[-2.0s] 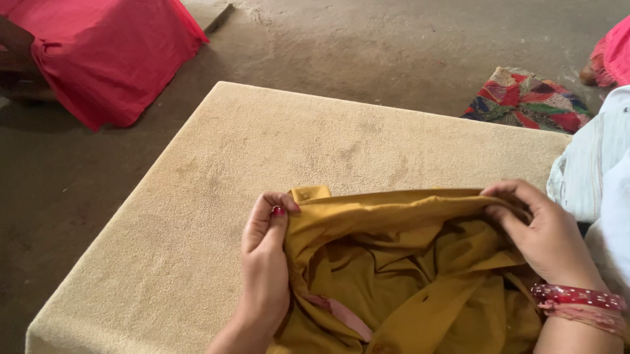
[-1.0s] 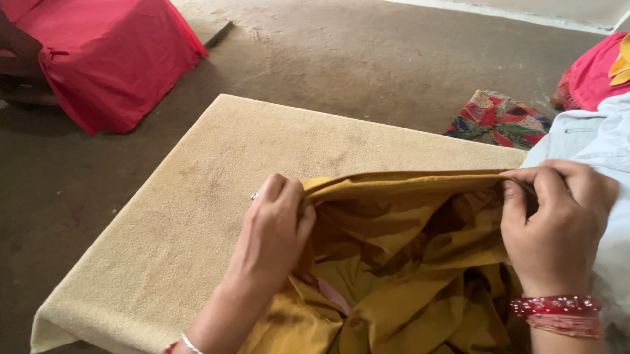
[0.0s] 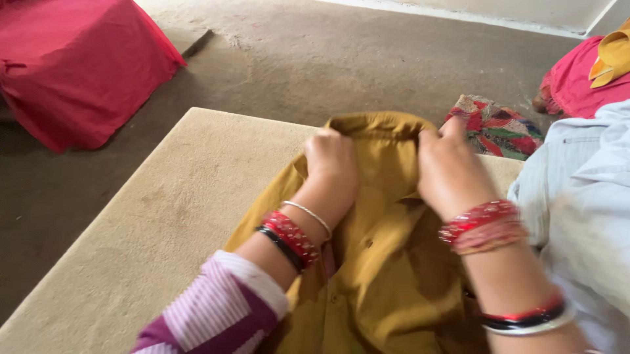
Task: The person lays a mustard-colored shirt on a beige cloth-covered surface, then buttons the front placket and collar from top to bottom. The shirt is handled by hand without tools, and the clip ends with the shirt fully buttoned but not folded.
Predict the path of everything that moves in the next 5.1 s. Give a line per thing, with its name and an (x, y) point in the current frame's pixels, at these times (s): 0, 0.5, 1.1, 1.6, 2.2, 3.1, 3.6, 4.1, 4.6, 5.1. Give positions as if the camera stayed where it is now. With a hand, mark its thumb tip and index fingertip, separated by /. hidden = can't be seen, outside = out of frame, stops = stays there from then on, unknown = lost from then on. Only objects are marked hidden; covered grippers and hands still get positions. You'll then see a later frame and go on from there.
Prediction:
mustard button-up shirt: (389, 265) (386, 286) (392, 285) (393, 278) (391, 276) (383, 288) (383, 275) (385, 288) (387, 282) (380, 283)
left hand: (341, 167)/(334, 155) (347, 179)/(342, 167) (347, 197)/(339, 181) (336, 195)/(343, 193) (360, 206)/(344, 181) (357, 205)/(351, 184) (355, 202)/(353, 190) (359, 209)/(344, 192) (356, 244)/(351, 239) (359, 247)/(356, 239)
right hand: (435, 159)/(430, 141) (376, 262)/(375, 233) (408, 222)/(408, 219) (412, 214)/(407, 205) (409, 200)/(417, 194) (364, 266)/(382, 239) (395, 287)/(411, 292) (383, 255)/(405, 248) (406, 236)/(411, 239) (382, 253)/(391, 248)

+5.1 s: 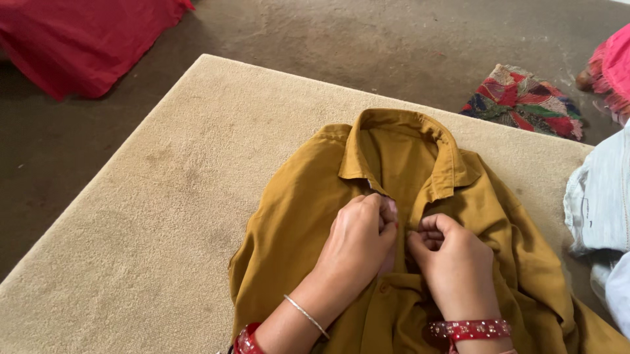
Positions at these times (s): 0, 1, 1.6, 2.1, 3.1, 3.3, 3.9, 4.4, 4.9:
mustard button-up shirt: (408, 265) (412, 265) (412, 270) (408, 272) (411, 270) (409, 265) (412, 272) (419, 307) (412, 288)
left hand: (390, 225)/(386, 217) (388, 219)/(388, 208) (391, 222)/(392, 211) (393, 218)/(386, 214) (386, 215)/(387, 194) (365, 212)/(380, 193) (376, 224)/(397, 193) (377, 311)/(375, 293) (373, 288)/(369, 280)
right hand: (412, 233)/(421, 229) (416, 223)/(417, 221) (409, 231)/(412, 228) (402, 228)/(407, 223) (416, 216)/(415, 221) (441, 208)/(450, 206) (419, 309)/(416, 291) (414, 334)/(410, 300) (391, 304)/(396, 296)

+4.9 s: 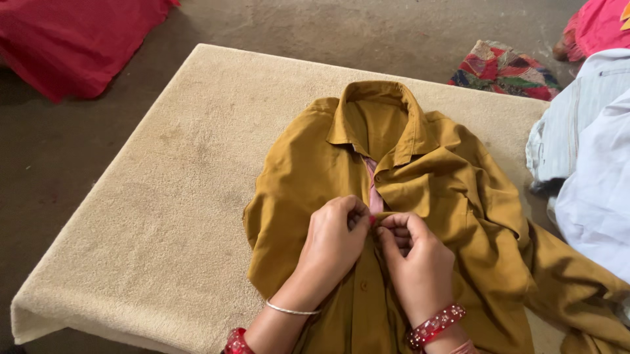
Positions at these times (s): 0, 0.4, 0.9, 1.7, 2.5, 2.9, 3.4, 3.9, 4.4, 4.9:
left hand: (367, 217)/(363, 213) (369, 215)/(368, 211) (375, 219)/(375, 214) (374, 218)/(370, 207) (374, 214)/(371, 208) (368, 216)/(367, 213) (371, 237)/(375, 216) (367, 230)/(365, 227) (369, 219)/(364, 216) (377, 228)/(381, 220)

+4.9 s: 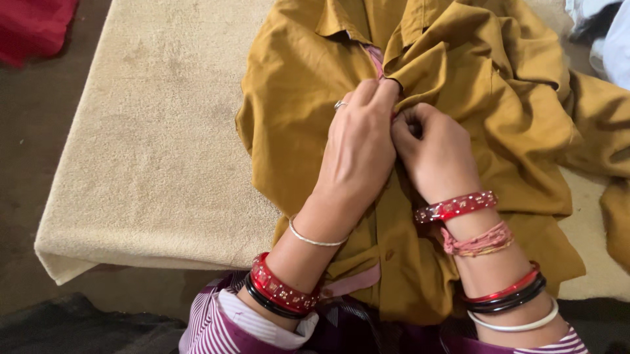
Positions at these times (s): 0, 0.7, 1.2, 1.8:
left hand: (387, 114)/(390, 104) (386, 122)/(389, 106) (383, 113)/(378, 109) (379, 108)/(376, 105)

